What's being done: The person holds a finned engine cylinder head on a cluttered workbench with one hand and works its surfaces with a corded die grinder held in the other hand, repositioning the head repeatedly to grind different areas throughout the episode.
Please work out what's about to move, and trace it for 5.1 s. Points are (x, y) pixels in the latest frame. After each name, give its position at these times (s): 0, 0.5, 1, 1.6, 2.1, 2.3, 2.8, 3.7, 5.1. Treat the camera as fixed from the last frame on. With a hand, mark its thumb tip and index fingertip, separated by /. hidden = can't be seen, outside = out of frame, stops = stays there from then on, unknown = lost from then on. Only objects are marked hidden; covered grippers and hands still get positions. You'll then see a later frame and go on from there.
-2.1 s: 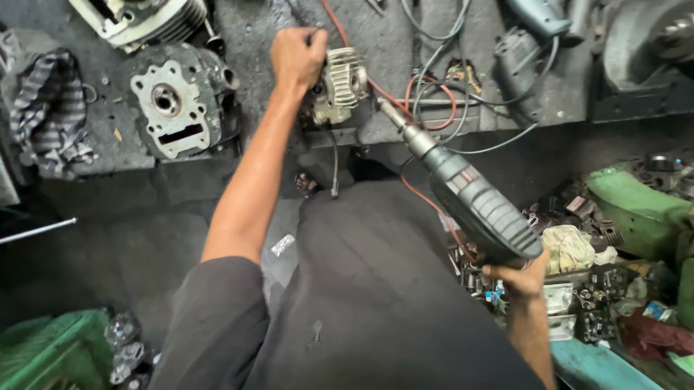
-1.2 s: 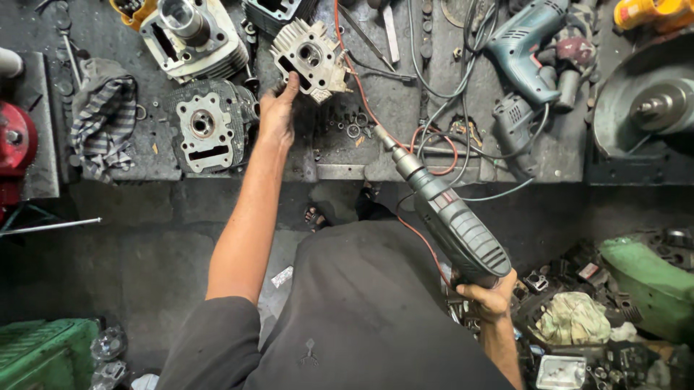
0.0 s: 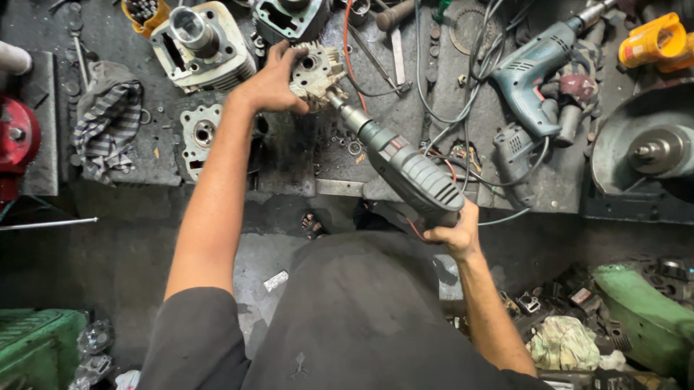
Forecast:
dark grey corded drill-style grinder: (408, 171) (439, 123) (426, 66) (413, 168) (376, 193) (383, 189) (416, 166) (365, 195) (355, 201)
right hand: (430, 233)/(428, 196) (477, 180)/(477, 145) (493, 108)/(489, 69) (426, 226)/(427, 188) (382, 242)/(403, 196) (386, 241)/(406, 197) (428, 217)/(423, 192) (379, 243)/(397, 192) (361, 240)/(383, 203)

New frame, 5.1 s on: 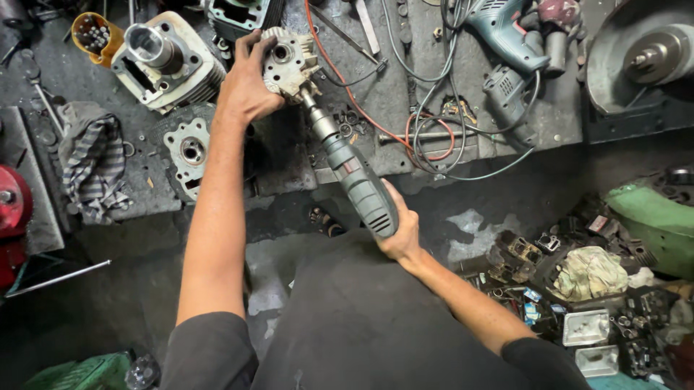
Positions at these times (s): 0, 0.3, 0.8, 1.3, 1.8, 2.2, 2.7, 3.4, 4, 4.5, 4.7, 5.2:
dark grey corded drill-style grinder: (357, 182) (347, 188) (376, 158) (420, 61) (391, 39) (393, 136) (378, 178) (371, 181) (375, 177) (394, 165) (397, 163) (400, 163)
right hand: (371, 219)/(385, 178) (374, 239)/(381, 182) (407, 210)/(405, 150) (481, 106)/(464, 79) (493, 71)/(471, 37) (431, 181)/(425, 127) (392, 221)/(405, 178) (382, 217)/(396, 179) (386, 231)/(387, 191) (419, 225)/(400, 190) (417, 222)/(401, 191) (413, 222)/(405, 198)

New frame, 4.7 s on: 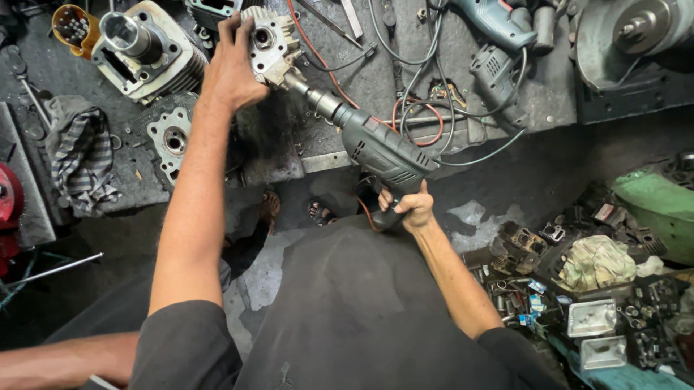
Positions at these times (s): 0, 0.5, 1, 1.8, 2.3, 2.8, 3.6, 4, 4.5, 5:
dark grey corded drill-style grinder: (384, 149) (386, 149) (376, 147) (352, 164) (345, 169) (399, 100) (350, 160) (380, 81) (395, 129) (351, 162)
left hand: (262, 83)/(247, 16) (269, 86)/(250, 15) (276, 77)/(253, 16) (268, 82)/(252, 12) (270, 77)/(251, 12) (268, 83)/(252, 12) (271, 83)/(252, 18) (263, 86)/(252, 16) (266, 81)/(251, 16) (266, 80)/(250, 12)
right hand: (405, 208)/(389, 178) (401, 208)/(392, 184) (393, 200)/(382, 169) (348, 193)/(369, 150) (363, 207)/(371, 159) (436, 149)/(418, 108) (374, 203)/(377, 146) (434, 125)/(398, 55) (409, 178)/(404, 148) (355, 206)/(367, 163)

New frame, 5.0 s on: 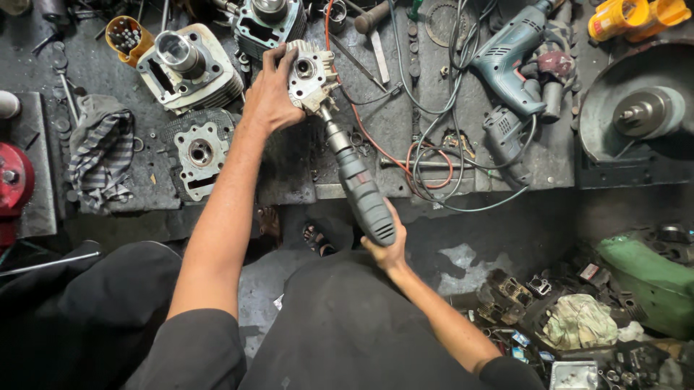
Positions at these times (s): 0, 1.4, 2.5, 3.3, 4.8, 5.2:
dark grey corded drill-style grinder: (363, 195) (419, 143) (367, 193) (437, 117) (394, 131) (463, 180)
right hand: (362, 238)/(379, 198) (457, 193)/(435, 151) (376, 237)/(391, 191) (478, 160)/(455, 125) (447, 168)/(416, 108) (500, 247)/(485, 198)

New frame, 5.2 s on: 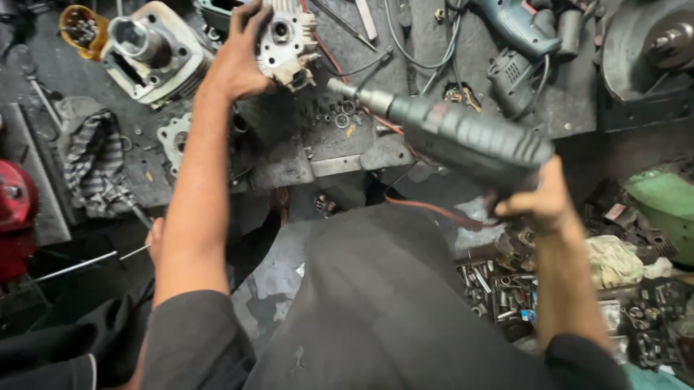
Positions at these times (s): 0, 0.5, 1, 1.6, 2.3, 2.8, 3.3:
pale finned cylinder head: (286, 43) (286, 48) (289, 46) (291, 49) (292, 43) (295, 41) (297, 33)
dark grey corded drill-style grinder: (466, 141) (393, 159) (404, 105) (410, 151) (379, 151) (350, 167) (382, 156)
left hand: (271, 85)/(267, 8) (281, 85)/(263, 14) (276, 89)/(268, 13) (276, 82)/(263, 25) (282, 84)/(265, 10) (288, 74)/(269, 12) (305, 62)/outside
right hand: (509, 210)/(491, 159) (415, 219)/(408, 186) (454, 156)/(431, 105) (433, 217)/(423, 182) (385, 207)/(376, 193) (350, 208)/(368, 169) (395, 212)/(404, 160)

